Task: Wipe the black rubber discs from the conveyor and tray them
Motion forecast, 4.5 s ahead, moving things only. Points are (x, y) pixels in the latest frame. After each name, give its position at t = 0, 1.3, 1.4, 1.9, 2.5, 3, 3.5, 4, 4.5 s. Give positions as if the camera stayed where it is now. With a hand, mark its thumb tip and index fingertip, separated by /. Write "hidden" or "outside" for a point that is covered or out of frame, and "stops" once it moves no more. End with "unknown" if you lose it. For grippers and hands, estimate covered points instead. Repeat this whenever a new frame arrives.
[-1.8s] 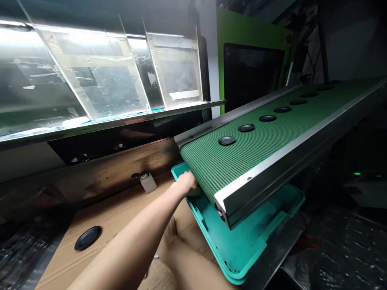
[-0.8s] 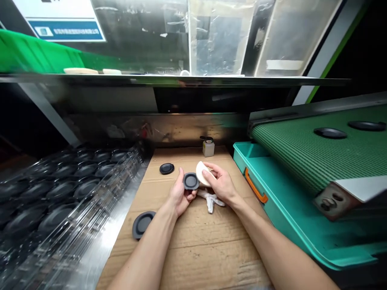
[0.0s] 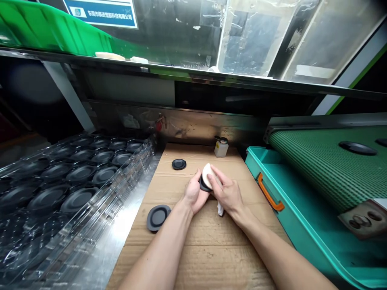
white half-round sponge pad: (208, 175) (214, 184) (214, 185) (213, 185) (217, 173) (218, 172) (222, 183) (229, 183) (221, 177)
right hand: (213, 176)/(213, 166) (211, 180)/(208, 178) (211, 181)/(207, 179) (210, 180)/(208, 171) (212, 175)/(212, 167) (209, 179)/(208, 169) (214, 177)/(210, 175) (216, 179)/(211, 177) (214, 175)/(212, 165)

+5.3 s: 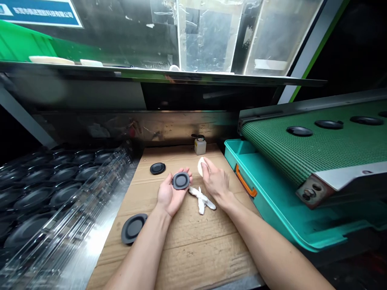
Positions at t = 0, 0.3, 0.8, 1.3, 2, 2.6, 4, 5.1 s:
black rubber disc: (181, 180) (181, 180) (191, 182) (186, 180) (184, 179) (187, 183) (179, 179) (167, 165)
white half-round sponge pad: (201, 167) (200, 175) (199, 173) (193, 179) (193, 179) hidden (199, 179) (204, 179)
small white cloth: (201, 199) (201, 199) (201, 199) (198, 207) (178, 197) (186, 183) (188, 206) (188, 206)
left hand: (173, 174)/(183, 169) (173, 176)/(182, 169) (203, 185)/(187, 163) (196, 184)/(181, 161) (179, 172)/(187, 173) (184, 175)/(192, 174) (173, 172)/(184, 166) (172, 158)/(170, 159)
right hand: (203, 166)/(203, 159) (201, 172)/(202, 169) (201, 174)/(203, 176) (198, 189)/(198, 190) (183, 188)/(181, 188) (191, 179)/(190, 182) (197, 180)/(198, 174) (198, 180)/(199, 176)

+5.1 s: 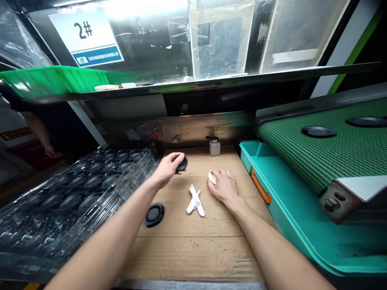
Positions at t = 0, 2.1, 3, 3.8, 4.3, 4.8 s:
black rubber disc: (319, 131) (221, 168) (202, 182) (199, 174) (196, 180) (196, 180)
white half-round sponge pad: (212, 177) hidden (208, 166) (182, 177) (186, 177) (188, 175)
left hand: (185, 157)/(184, 158) (232, 162)/(227, 157) (195, 172)/(198, 172) (194, 170)/(202, 167) (193, 171)/(201, 170) (196, 170)/(203, 171)
right hand: (210, 180)/(212, 175) (214, 179)/(213, 173) (212, 168)/(218, 161) (196, 180)/(194, 173) stops

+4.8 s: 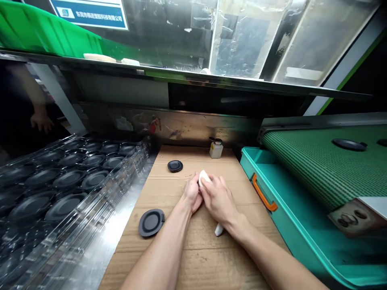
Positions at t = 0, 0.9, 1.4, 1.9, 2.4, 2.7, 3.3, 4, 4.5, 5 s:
black rubber disc: (199, 182) (198, 178) (204, 179) (206, 181) (206, 180) (203, 180) (208, 187) (204, 180) stops
white half-round sponge pad: (204, 178) (208, 184) (208, 190) (218, 186) (222, 172) (214, 185) (216, 182) (225, 175) (221, 179) (220, 183)
left hand: (201, 171)/(209, 173) (193, 169)/(202, 167) (200, 171)/(209, 171) (200, 171)/(209, 171) (202, 172)/(211, 171) (203, 173)/(210, 170) (208, 174)/(216, 173) (201, 173)/(210, 171) (197, 173)/(207, 170) (196, 173)/(203, 169)
right hand: (206, 183)/(201, 176) (205, 190)/(204, 175) (209, 184)/(204, 185) (213, 182)/(208, 181) (220, 170)/(218, 166) (211, 181)/(207, 177) (213, 178)/(209, 179) (223, 172)/(221, 171) (226, 177)/(226, 179) (221, 197)/(231, 201)

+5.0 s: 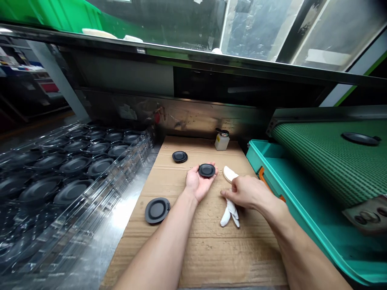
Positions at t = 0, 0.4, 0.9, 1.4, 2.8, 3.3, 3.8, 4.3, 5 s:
black rubber disc: (207, 170) (208, 167) (215, 170) (202, 169) (203, 170) (206, 173) stops
small white cloth: (230, 211) (227, 186) (237, 205) (228, 179) (210, 172) (208, 170) (206, 169) (211, 169) (213, 171)
left hand: (200, 165)/(207, 161) (217, 167)/(204, 155) (225, 171)/(208, 151) (197, 159)/(201, 158) (195, 162)/(204, 160) (202, 165)/(212, 165) (205, 165)/(213, 166) stops
right hand: (225, 190)/(236, 193) (222, 178)/(220, 180) (220, 184)/(221, 186) (224, 166)/(221, 168) (209, 158)/(209, 162) (205, 179)/(202, 181) (210, 173)/(206, 176) (212, 172)/(209, 172) (213, 175)/(211, 176)

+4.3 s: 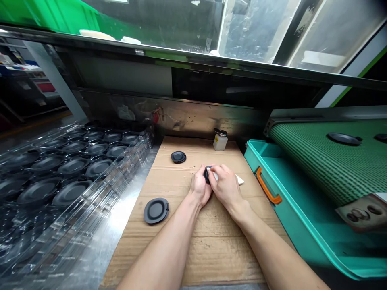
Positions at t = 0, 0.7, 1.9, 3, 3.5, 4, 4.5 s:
black rubber disc: (207, 174) (207, 173) (206, 169) (210, 173) (209, 171) (206, 168) (201, 169)
small white cloth: (210, 170) (210, 172) (203, 173) (213, 163) (214, 163) (204, 173) (228, 172)
left hand: (205, 165)/(212, 165) (204, 165)/(213, 165) (202, 165)/(212, 163) (206, 165)/(215, 163) (206, 165)/(215, 161) (203, 165)/(211, 162) (194, 163)/(205, 160)
right hand: (210, 172)/(208, 173) (212, 176)/(209, 177) (206, 177)/(201, 177) (214, 169)/(212, 167) (216, 167)/(214, 167) (209, 176)/(205, 176) (231, 160)/(226, 160)

